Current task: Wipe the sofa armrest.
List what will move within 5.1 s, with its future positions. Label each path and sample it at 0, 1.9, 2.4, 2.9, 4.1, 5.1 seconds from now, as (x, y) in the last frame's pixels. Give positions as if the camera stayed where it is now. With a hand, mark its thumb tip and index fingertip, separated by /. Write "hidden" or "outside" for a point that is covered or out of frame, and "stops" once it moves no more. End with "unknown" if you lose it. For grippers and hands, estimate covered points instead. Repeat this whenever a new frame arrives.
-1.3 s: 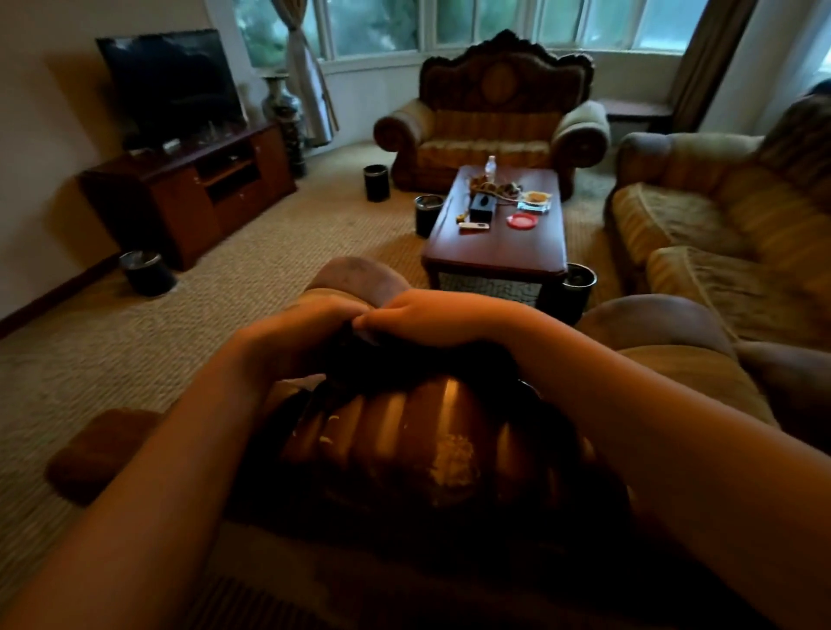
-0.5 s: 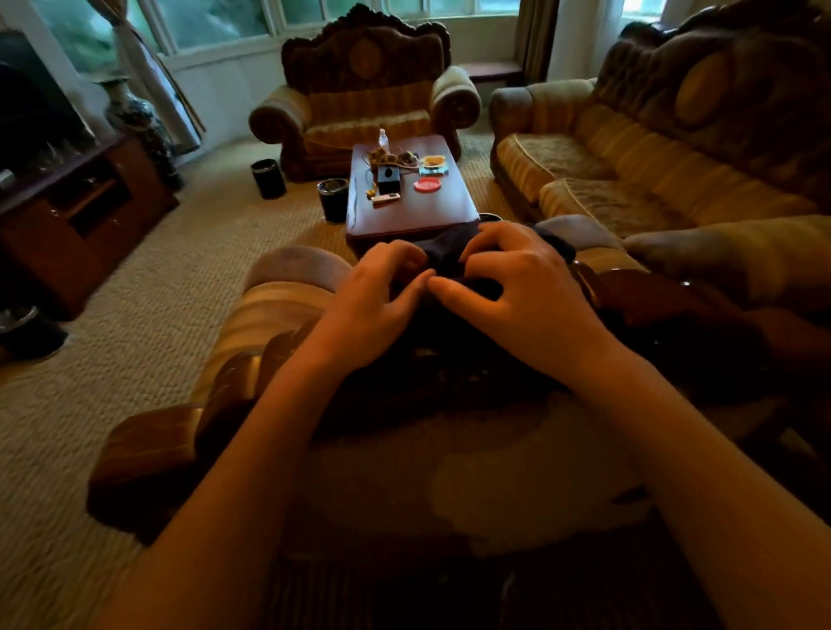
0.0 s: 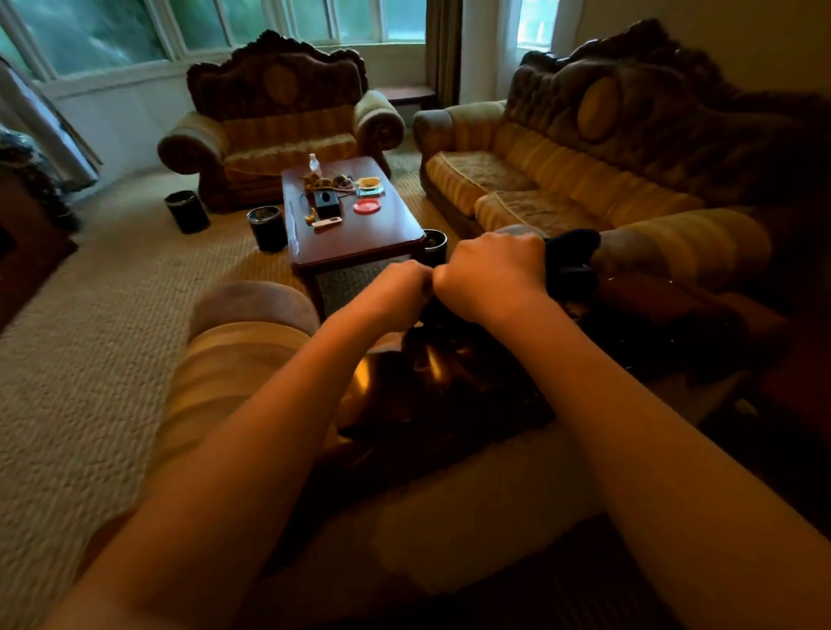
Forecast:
dark blue cleaning cloth: (552, 266) (438, 319) (415, 320) (437, 340) (494, 295) (507, 423)
left hand: (420, 297)/(429, 297) (393, 324)/(420, 319) (360, 305)/(381, 309) (355, 307)/(380, 314) (431, 276)/(457, 266) (505, 342)/(521, 276)
right hand: (443, 257)/(460, 269) (449, 283)/(452, 259) (420, 283)/(425, 285) (364, 346)/(377, 340) (514, 287)/(524, 270) (487, 405)/(495, 388)

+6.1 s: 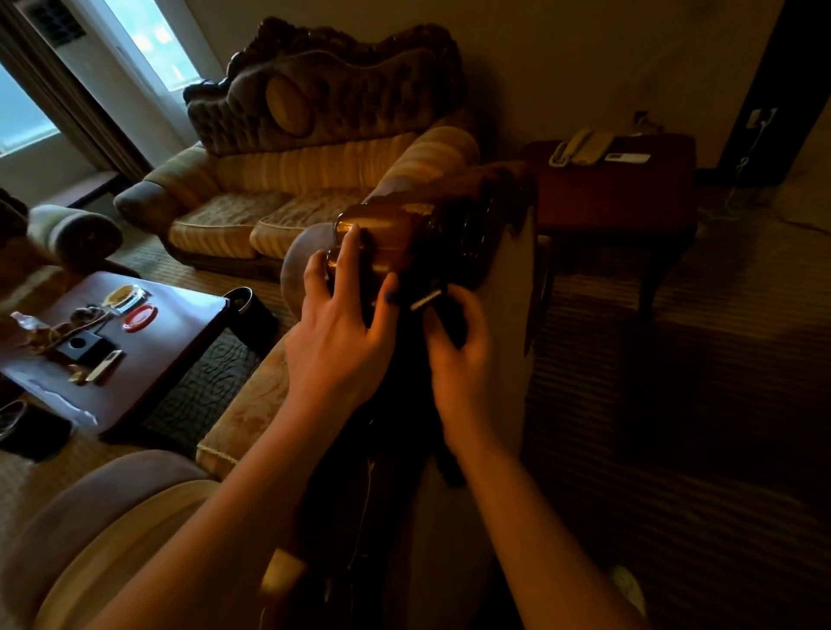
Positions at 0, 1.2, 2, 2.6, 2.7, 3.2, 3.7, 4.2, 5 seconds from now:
dark blue cleaning cloth: (445, 318) (483, 227) (455, 338) (470, 317) (459, 351) (442, 376) (457, 334) (458, 341) (448, 326)
left hand: (394, 275)/(353, 217) (390, 278)/(352, 221) (386, 274)/(352, 223) (388, 276)/(352, 223) (387, 278)/(353, 224) (387, 274)/(352, 222) (388, 274)/(352, 222) (383, 278)/(348, 222) (332, 245)/(310, 220)
right hand: (419, 302)/(428, 280) (463, 228)/(465, 212) (430, 342)/(444, 320) (473, 321)/(496, 308) (440, 358)/(468, 336) (411, 388)/(427, 362) (431, 333)/(441, 312) (448, 340)/(456, 317) (427, 330)/(441, 305)

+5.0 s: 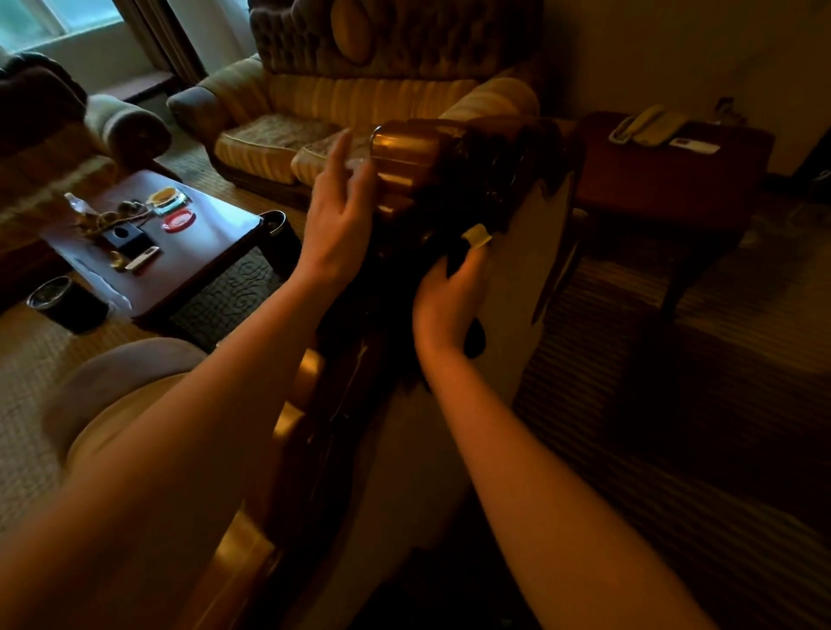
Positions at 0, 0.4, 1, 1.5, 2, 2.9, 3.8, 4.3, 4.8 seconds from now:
dark blue cleaning cloth: (460, 253) (314, 290) (324, 284) (316, 255) (346, 273) (310, 284) (345, 215) (278, 272) (371, 226)
left hand: (369, 148)/(353, 126) (261, 221)/(297, 227) (308, 315)/(313, 289) (270, 224)/(278, 189) (362, 302)/(330, 237) (303, 278)/(315, 247) (359, 250)/(356, 217) (294, 282)/(321, 266) (358, 226)/(380, 226)
right hand: (439, 252)/(457, 233) (319, 266)/(319, 247) (326, 277)/(332, 264) (316, 212)/(307, 195) (364, 259)/(339, 215) (335, 262)/(336, 266) (347, 185)/(369, 157) (348, 185)/(371, 150) (347, 173)/(375, 145)

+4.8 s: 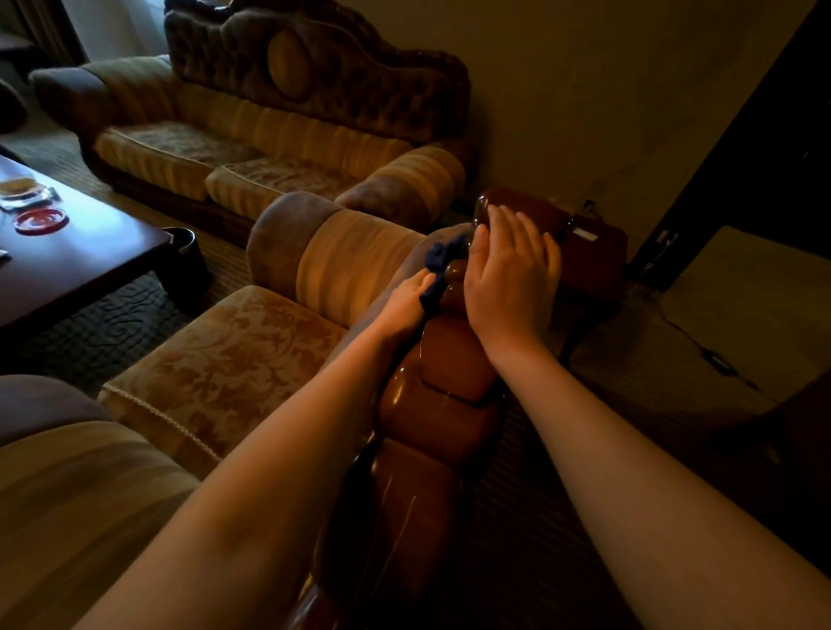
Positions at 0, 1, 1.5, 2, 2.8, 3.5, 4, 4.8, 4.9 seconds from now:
dark blue cleaning cloth: (438, 273) (421, 414) (421, 276) (418, 314) (413, 384) (505, 397) (445, 359) (538, 353) (530, 390)
left hand: (438, 272)/(435, 273) (417, 450)/(431, 394) (437, 306)/(445, 280) (440, 264)/(439, 260) (415, 367)/(419, 330) (528, 407)/(510, 360) (400, 361)/(428, 320) (433, 409)/(434, 343) (433, 410)/(432, 343)
right hand: (483, 228)/(494, 206) (491, 333)/(465, 302) (453, 212)/(451, 204) (437, 209)/(461, 191) (438, 262)/(417, 255) (550, 407)/(523, 360) (407, 419)/(440, 367) (522, 365)/(524, 351) (513, 397)/(522, 376)

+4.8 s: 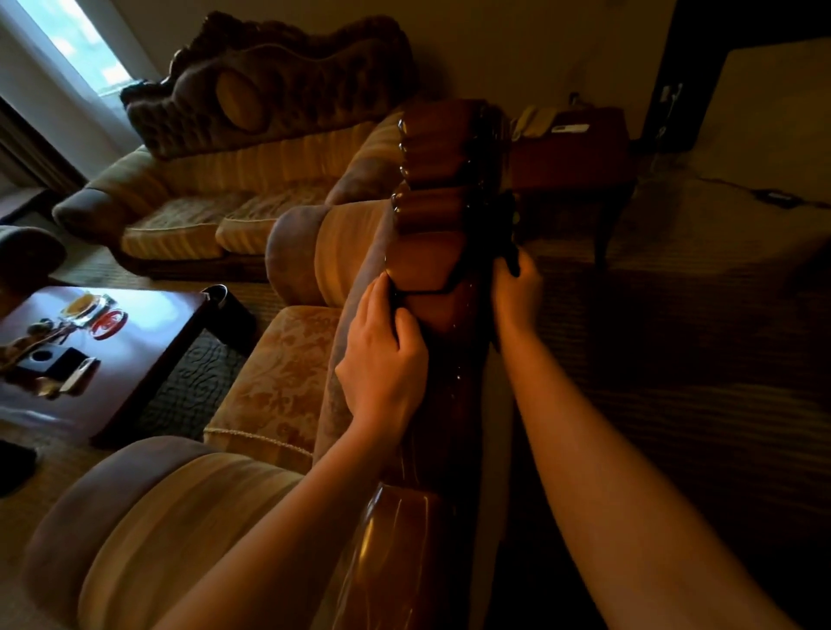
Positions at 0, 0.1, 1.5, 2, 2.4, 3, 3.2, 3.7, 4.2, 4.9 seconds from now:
dark blue cleaning cloth: (506, 240) (506, 273) (376, 301) (356, 264) (368, 362) (377, 341) (388, 405) (392, 374) (396, 342) (387, 503)
left hand: (402, 307)/(391, 259) (403, 308)/(390, 260) (301, 331)/(284, 307) (282, 367)/(303, 351) (248, 369)/(274, 355) (271, 323)/(306, 319) (276, 304)/(307, 302) (317, 271)/(345, 266) (298, 308)/(327, 304) (321, 451)/(353, 448)
right hand: (494, 256)/(497, 246) (491, 284)/(498, 266) (400, 351)/(390, 315) (369, 283)/(365, 269) (324, 420)/(328, 403) (331, 375)/(343, 352) (337, 430)/(355, 426) (374, 242)/(388, 234) (340, 359)/(358, 346) (392, 527)/(384, 494)

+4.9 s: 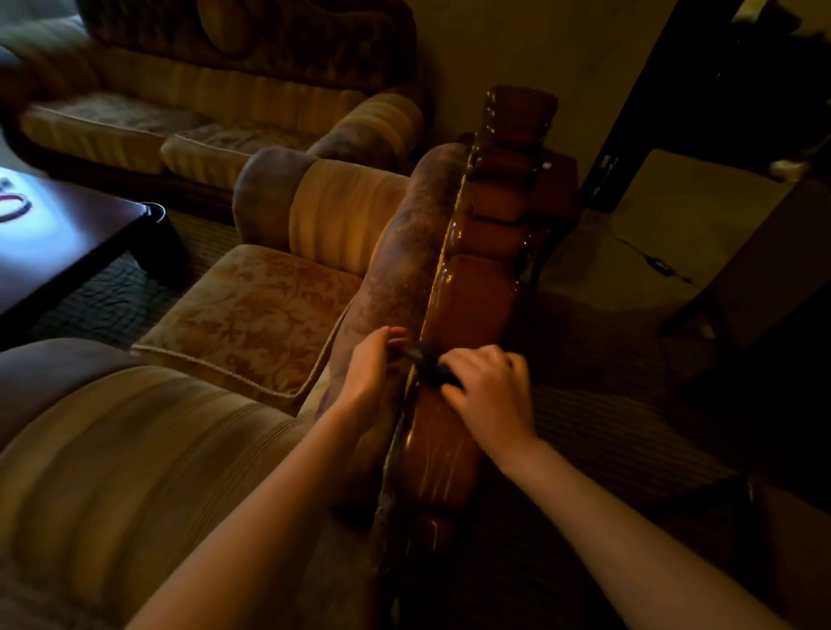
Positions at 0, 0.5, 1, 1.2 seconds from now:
dark blue cleaning cloth: (439, 372) (418, 336) (413, 343) (394, 330)
left hand: (386, 327)/(410, 331) (398, 328)/(416, 337) (394, 312)/(418, 323) (385, 326)/(401, 322)
right hand: (440, 390)/(439, 365) (439, 345)/(448, 326) (435, 356)/(430, 350) (407, 346)/(404, 352)

